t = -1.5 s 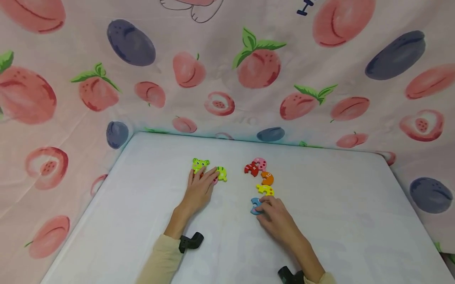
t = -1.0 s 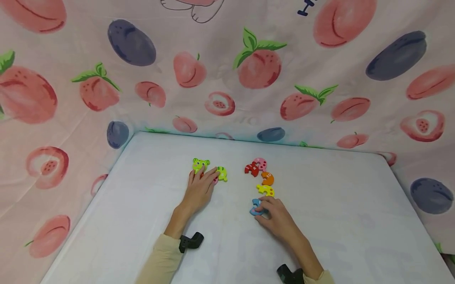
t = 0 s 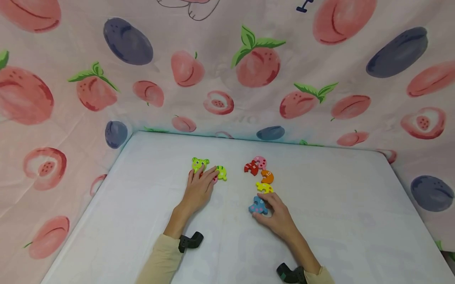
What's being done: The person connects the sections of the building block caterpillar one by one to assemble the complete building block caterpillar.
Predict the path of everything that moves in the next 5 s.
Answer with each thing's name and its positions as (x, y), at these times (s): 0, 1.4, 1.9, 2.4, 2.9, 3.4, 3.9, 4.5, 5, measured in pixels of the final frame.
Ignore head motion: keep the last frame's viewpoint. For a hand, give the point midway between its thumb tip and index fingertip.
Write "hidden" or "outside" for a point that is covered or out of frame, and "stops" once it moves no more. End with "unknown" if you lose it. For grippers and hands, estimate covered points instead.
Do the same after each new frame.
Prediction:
blue caterpillar block: (258, 207) (227, 180) stops
right hand: (256, 205) (225, 177) (225, 178) (226, 179) (227, 179) (242, 181) (266, 186) (264, 194) (263, 196)

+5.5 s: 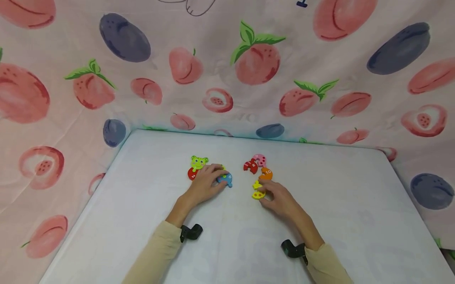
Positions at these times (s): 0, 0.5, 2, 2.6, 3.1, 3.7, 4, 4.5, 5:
yellow caterpillar block: (258, 191) (253, 191) (231, 186) stops
left hand: (229, 178) (229, 178) (227, 177) (228, 177) (234, 184) stops
right hand: (260, 196) (254, 197) (231, 186) (232, 187) (252, 176) stops

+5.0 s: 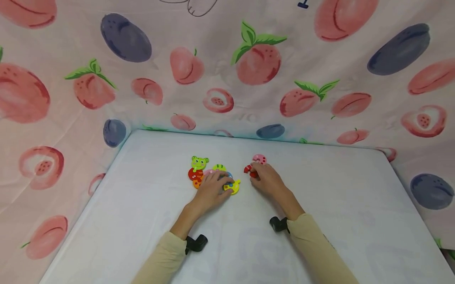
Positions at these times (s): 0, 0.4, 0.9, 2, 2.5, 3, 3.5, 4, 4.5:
red caterpillar block: (251, 171) (251, 172) (250, 176) (241, 181) stops
right hand: (251, 175) (252, 177) (251, 180) (240, 182) (240, 182) (241, 182) stops

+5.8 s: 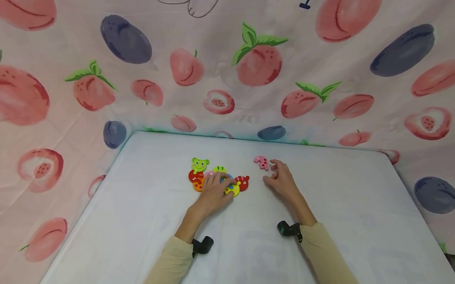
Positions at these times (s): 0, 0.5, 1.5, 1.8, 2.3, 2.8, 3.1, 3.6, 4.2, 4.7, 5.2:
yellow caterpillar block: (233, 189) (233, 189) (233, 189) (237, 192) (238, 189) (244, 180) stops
red caterpillar block: (242, 183) (242, 183) (242, 183) (244, 183) (245, 180) (250, 173) stops
pink dotted caterpillar block: (262, 163) (261, 162) (258, 170) (257, 172) (256, 171) (262, 168) (258, 167) stops
caterpillar front section with green head: (205, 174) (205, 174) (205, 174) (207, 174) (207, 172) (214, 166) stops
left hand: (235, 188) (239, 185) (243, 191) (242, 191) (242, 187) (249, 179) stops
right hand: (268, 168) (261, 164) (258, 175) (258, 176) (255, 172) (260, 168) (257, 167) (255, 168) (257, 169) (275, 179) (276, 183)

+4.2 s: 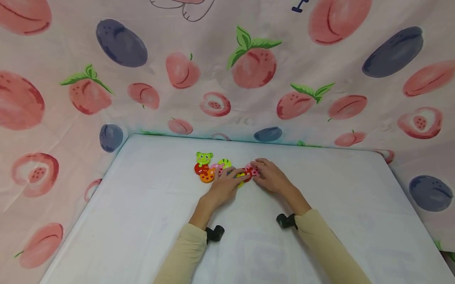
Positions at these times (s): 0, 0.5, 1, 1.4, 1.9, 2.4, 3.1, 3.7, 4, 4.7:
red caterpillar block: (246, 175) (246, 175) (246, 175) (249, 175) (255, 177) stops
pink dotted caterpillar block: (252, 170) (253, 170) (253, 170) (255, 170) (260, 171) stops
orange caterpillar tail block: (273, 186) (274, 184) (274, 184) (269, 180) (269, 178) (268, 177) (268, 179) (270, 180) (270, 182) (269, 185)
caterpillar front section with green head: (211, 167) (211, 167) (211, 167) (213, 168) (218, 169) (219, 169) (219, 168) (220, 169) stops
right hand: (254, 170) (272, 180) (273, 184) (268, 179) (268, 178) (268, 177) (269, 178) (270, 180) (271, 182) (262, 179)

